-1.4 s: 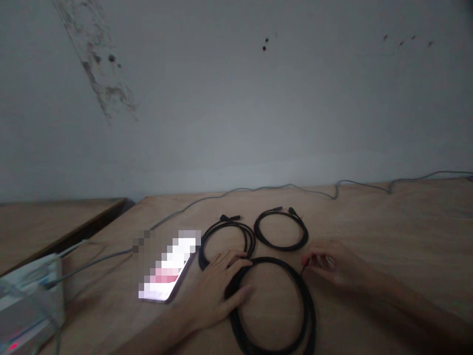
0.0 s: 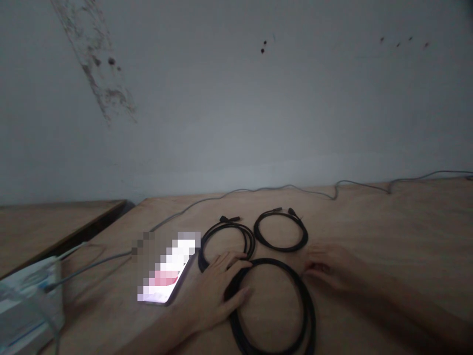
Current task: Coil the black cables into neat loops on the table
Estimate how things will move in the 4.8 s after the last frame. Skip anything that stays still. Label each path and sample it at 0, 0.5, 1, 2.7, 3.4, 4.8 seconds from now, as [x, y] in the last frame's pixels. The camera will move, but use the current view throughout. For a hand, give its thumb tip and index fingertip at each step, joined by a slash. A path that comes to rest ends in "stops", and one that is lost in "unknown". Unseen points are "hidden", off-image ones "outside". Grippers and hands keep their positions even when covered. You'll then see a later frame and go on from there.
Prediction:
coiled black cable: [271, 308] [271, 308] [272, 305] [277, 305] [273, 304] [279, 317]
thin black twist tie: hidden hidden [306, 261] [318, 254] stops
left hand: [250, 291]/[255, 269] [249, 290]/[256, 269] [248, 293]/[255, 270] [245, 281]/[251, 268] [231, 287]/[245, 261] [234, 324]/[241, 319]

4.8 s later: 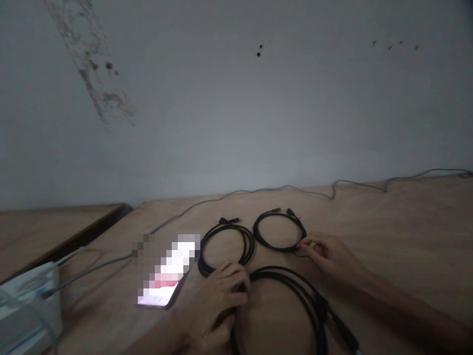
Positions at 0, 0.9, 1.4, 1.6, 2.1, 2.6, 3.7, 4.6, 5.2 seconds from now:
coiled black cable: [279, 316] [265, 324] [264, 306] [246, 281] [247, 282] [241, 266] [227, 242] stops
coiled black cable: [279, 231] [279, 231] [279, 231] [279, 231] [279, 231] [279, 231] [279, 230] [273, 247] [272, 268]
left hand: [235, 324]/[242, 319] [243, 298]/[242, 289] [234, 275]/[232, 274] [219, 262]/[219, 259] [233, 268]/[235, 258] [213, 252]/[218, 233] [235, 268]/[244, 260] [233, 260]/[236, 248] [240, 269]/[238, 267]
right hand: [302, 246]/[299, 250] [313, 253]/[308, 254] [314, 238]/[309, 238] [315, 238]/[310, 237] [309, 249]/[303, 250] [307, 254]/[300, 257] [301, 253]/[292, 244] [287, 266]/[282, 265] [308, 257]/[299, 253]

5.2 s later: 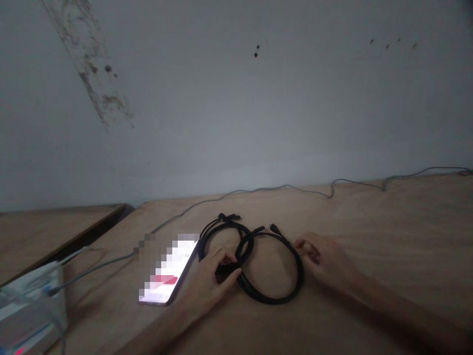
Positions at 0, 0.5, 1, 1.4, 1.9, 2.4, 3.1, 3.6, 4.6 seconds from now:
coiled black cable: [270, 266] [267, 268] [269, 271] [271, 270] [283, 280] [284, 281] [282, 281] [283, 281] [285, 294]
thin black twist tie: hidden hidden hidden hidden [228, 249] [234, 255] [269, 240] [293, 230] [308, 236]
left hand: [238, 268]/[237, 265] [231, 263]/[232, 267] [230, 265]/[233, 272] [230, 262]/[232, 270] [225, 252]/[225, 258] [234, 259]/[230, 270] [239, 264]/[233, 275] [244, 274]/[247, 269] [244, 279]/[249, 267]
right hand: [305, 256]/[297, 252] [315, 248]/[310, 250] [292, 269]/[283, 247] [302, 268]/[288, 255] [305, 262]/[293, 255] [291, 263]/[285, 259] [252, 277]/[259, 270] [292, 248]/[294, 250] [300, 260]/[294, 257]

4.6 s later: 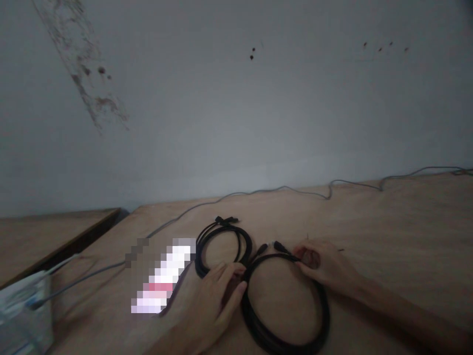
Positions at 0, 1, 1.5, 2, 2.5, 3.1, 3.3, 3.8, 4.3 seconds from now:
coiled black cable: [285, 301] [281, 312] [282, 311] [280, 312] [275, 312] [275, 308] [273, 301] [287, 310] [259, 279]
thin black twist tie: hidden hidden [299, 262] [308, 243] hidden hidden hidden hidden hidden
left hand: [242, 286]/[247, 273] [246, 295]/[250, 291] [244, 295]/[249, 294] [242, 296]/[248, 296] [241, 289]/[236, 290] [234, 299]/[230, 301] [233, 285]/[230, 291] [252, 299]/[237, 305] [231, 264]/[230, 251]
right hand: [299, 264]/[293, 261] [303, 273]/[300, 277] [299, 266]/[302, 271] [313, 244]/[310, 246] [303, 256]/[305, 259] [301, 282]/[312, 285] [298, 274]/[309, 279] [313, 286]/[321, 287] [292, 263]/[292, 271]

